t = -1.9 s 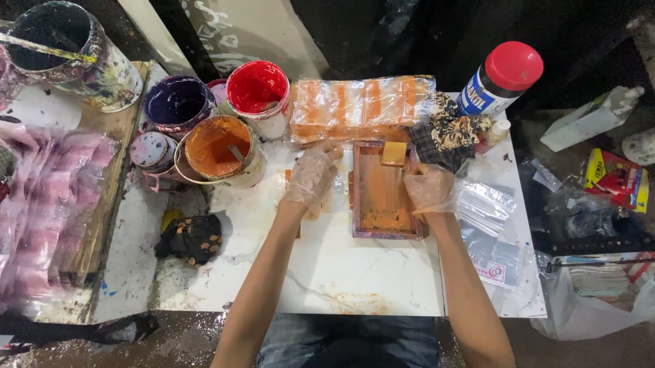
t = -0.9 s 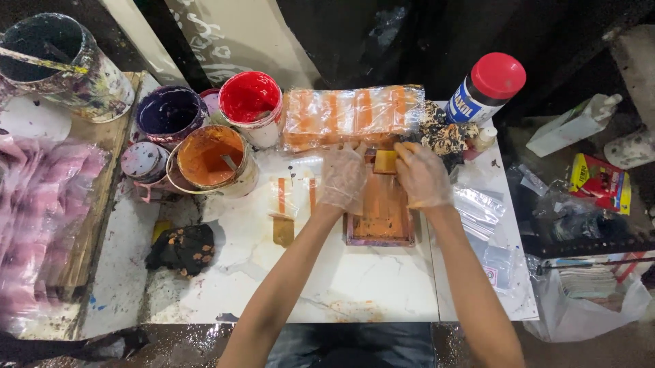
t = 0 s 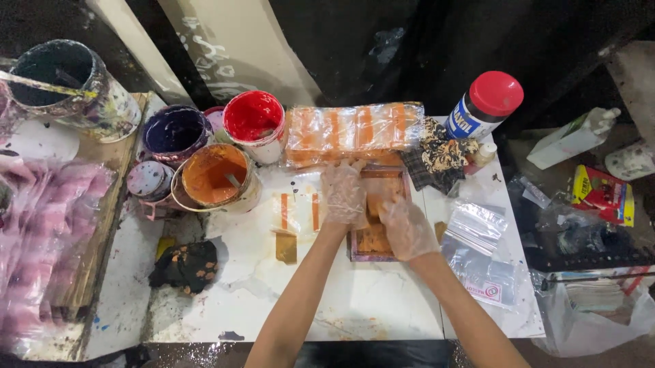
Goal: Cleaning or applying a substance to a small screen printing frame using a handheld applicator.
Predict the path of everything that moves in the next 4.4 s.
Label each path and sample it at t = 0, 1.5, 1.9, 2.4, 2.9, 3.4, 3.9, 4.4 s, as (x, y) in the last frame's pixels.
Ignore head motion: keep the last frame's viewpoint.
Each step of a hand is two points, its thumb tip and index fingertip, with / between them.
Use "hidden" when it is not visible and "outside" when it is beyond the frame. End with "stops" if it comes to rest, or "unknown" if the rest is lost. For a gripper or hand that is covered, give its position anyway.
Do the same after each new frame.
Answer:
small yellow-orange squeegee: (377, 205) (386, 180) (379, 207) (378, 191) (380, 233) (379, 190) (379, 211) (378, 188)
right hand: (386, 216)/(383, 218) (381, 190)/(386, 187) (397, 231)/(390, 229) (389, 203)/(393, 204) (393, 251)/(387, 250) (378, 195)/(378, 194) (393, 234)/(389, 224) (382, 193)/(376, 189)

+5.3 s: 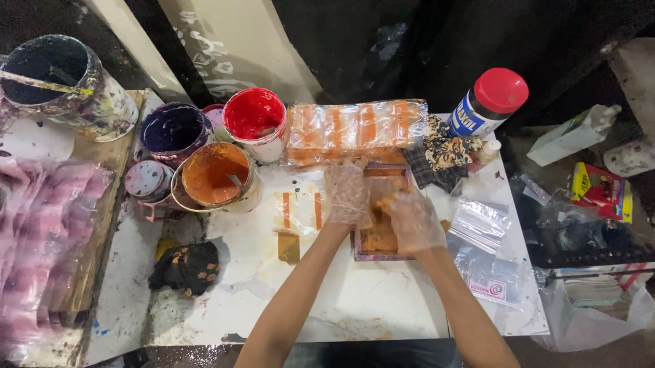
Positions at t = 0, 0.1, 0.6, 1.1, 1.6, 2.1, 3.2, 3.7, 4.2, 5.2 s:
small yellow-orange squeegee: (381, 204) (379, 189) (381, 231) (379, 186) (383, 224) (379, 179) (379, 202) (376, 188) (380, 240) (377, 186)
right hand: (386, 210)/(381, 197) (384, 198)/(378, 184) (385, 251)/(380, 240) (384, 196)/(375, 190) (387, 237)/(384, 238) (389, 187)/(385, 187) (389, 209)/(391, 205) (384, 201)/(380, 201) (394, 250)/(398, 250) (382, 191)/(384, 192)

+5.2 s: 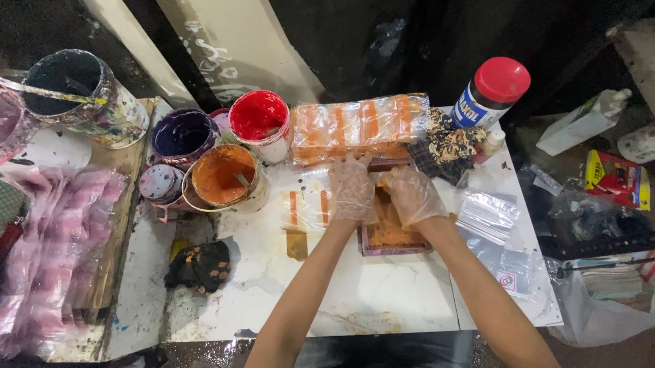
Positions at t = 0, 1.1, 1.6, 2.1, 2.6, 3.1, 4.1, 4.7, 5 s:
small yellow-orange squeegee: (382, 180) (379, 177) (387, 231) (381, 176) (389, 232) (384, 175) (384, 178) (390, 214) (381, 176)
right hand: (387, 185)/(389, 186) (388, 182)/(386, 191) (402, 240)/(394, 230) (391, 181)/(385, 185) (401, 242)/(397, 249) (383, 175)/(384, 175) (390, 181)/(387, 182) (398, 225)/(393, 223) (397, 187)/(387, 187)

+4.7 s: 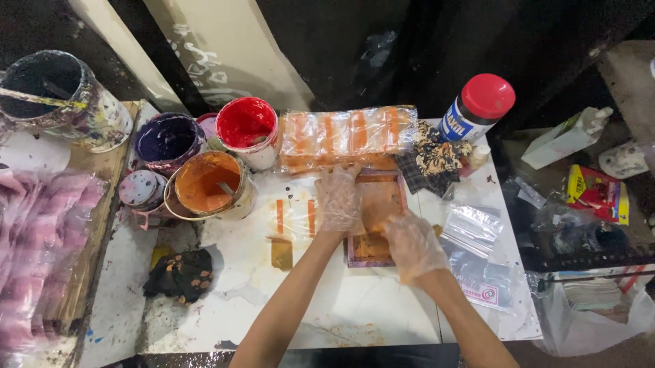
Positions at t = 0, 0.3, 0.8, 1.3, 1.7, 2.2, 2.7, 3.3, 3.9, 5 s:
small yellow-orange squeegee: (378, 227) (372, 195) (379, 247) (389, 239) (397, 241) (383, 241) (369, 204) (376, 255) (375, 212) (385, 183)
left hand: (353, 190)/(358, 170) (357, 186)/(358, 171) (348, 193)/(357, 168) (348, 186)/(360, 169) (346, 187)/(361, 169) (346, 192)/(359, 170) (354, 190)/(362, 167) (346, 190)/(359, 172) (349, 192)/(361, 171) (354, 174)/(353, 168)
right hand: (385, 238)/(381, 237) (385, 200)/(376, 200) (384, 271)/(379, 234) (389, 239)/(382, 235) (386, 218)/(382, 210) (401, 243)/(396, 248) (376, 196)/(377, 196) (385, 269)/(386, 266) (381, 215)/(378, 215) (394, 189)/(394, 178)

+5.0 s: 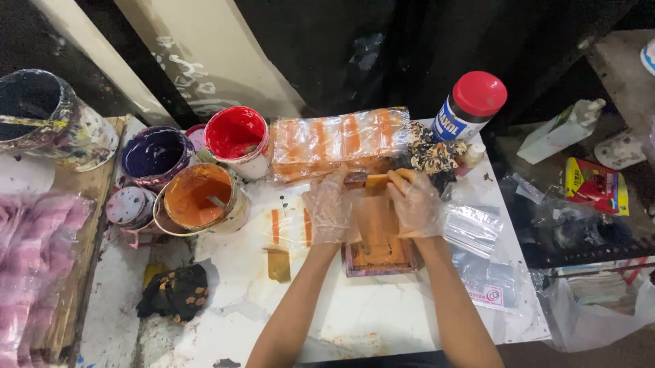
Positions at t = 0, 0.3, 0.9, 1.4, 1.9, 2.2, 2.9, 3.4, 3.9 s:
small wooden screen printing frame: (378, 226) (377, 221) (374, 222) (377, 218) (399, 207) (415, 202) (359, 290) stops
small yellow-orange squeegee: (377, 184) (371, 176) (363, 178) stops
clear plastic sheet with thin orange stripes: (302, 227) (302, 227) (322, 222) (326, 221) (327, 223) (328, 221) (323, 221) (326, 220) (329, 213)
left hand: (347, 175)/(347, 169) (340, 180)/(351, 164) (321, 194)/(325, 186) (323, 201)/(327, 183) (323, 201)/(327, 184) (320, 196)/(327, 183) (298, 184)/(304, 168) (291, 205)/(297, 198) (294, 204)/(298, 199)
right hand: (389, 188)/(389, 176) (389, 182)/(388, 168) (392, 204)/(398, 207) (397, 201)/(403, 207) (417, 194)/(418, 194) (429, 179)/(429, 178) (337, 259)/(345, 254) (386, 208)/(384, 188) (395, 190)/(389, 189)

